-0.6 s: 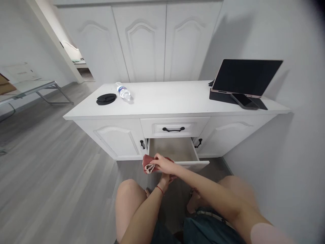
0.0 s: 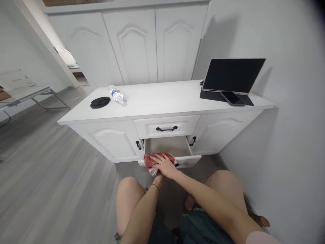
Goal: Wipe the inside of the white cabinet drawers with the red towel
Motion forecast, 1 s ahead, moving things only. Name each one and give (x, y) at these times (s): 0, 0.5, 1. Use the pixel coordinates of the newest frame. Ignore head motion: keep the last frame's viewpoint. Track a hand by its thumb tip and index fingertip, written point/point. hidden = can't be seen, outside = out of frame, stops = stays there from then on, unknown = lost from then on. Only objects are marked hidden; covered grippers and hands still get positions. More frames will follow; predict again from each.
red towel: (157, 161) (178, 158) (192, 160)
left hand: (165, 157)/(166, 155) (167, 166)/(165, 166) (168, 164)/(165, 167)
right hand: (156, 168)/(151, 168) (177, 166)/(171, 165) (191, 166)/(184, 164)

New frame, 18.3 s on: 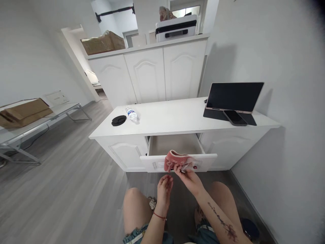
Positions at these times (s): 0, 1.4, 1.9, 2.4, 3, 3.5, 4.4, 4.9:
red towel: (178, 161) hidden hidden (197, 186) (187, 201) hidden hidden (201, 163)
white drawer with black handle: hidden (174, 156) (174, 156) (174, 156) (174, 156) (174, 156) (174, 157) (174, 165)
white drawer with black handle: (178, 163) (174, 145) (173, 142) stops
left hand: (169, 177)/(167, 177) (174, 149)/(170, 153) (172, 143)/(169, 146) (181, 168)/(183, 170) (177, 202)/(176, 195) (172, 173)/(170, 170) (173, 157)/(171, 158) (174, 164)/(173, 164)

